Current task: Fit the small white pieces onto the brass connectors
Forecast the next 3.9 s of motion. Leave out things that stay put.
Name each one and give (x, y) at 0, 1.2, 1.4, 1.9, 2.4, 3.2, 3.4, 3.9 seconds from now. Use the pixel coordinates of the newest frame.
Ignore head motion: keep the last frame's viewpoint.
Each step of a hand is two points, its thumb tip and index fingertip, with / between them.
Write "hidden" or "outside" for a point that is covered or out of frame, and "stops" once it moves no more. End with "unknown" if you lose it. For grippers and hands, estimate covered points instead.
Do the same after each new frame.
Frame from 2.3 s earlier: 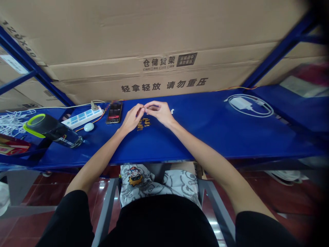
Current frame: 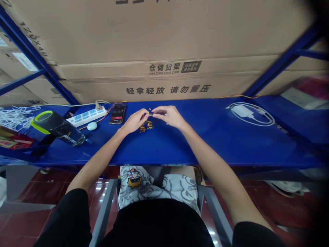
small brass connector: (150, 115) hidden hidden (148, 115) (148, 115) (151, 123) hidden hidden
left hand: (149, 115)/(149, 117) (141, 114)/(142, 116) (141, 114)/(143, 115) (148, 115)/(148, 117) (149, 114)/(148, 119) (150, 122)/(148, 125) (147, 128)/(146, 129) (148, 133)/(147, 130)
right hand: (153, 115)/(151, 113) (153, 110)/(149, 108) (151, 110)/(150, 111) (150, 116)/(148, 117) (149, 117)/(148, 117) (155, 122)/(154, 125) (162, 118)/(160, 120) (171, 116)/(165, 118)

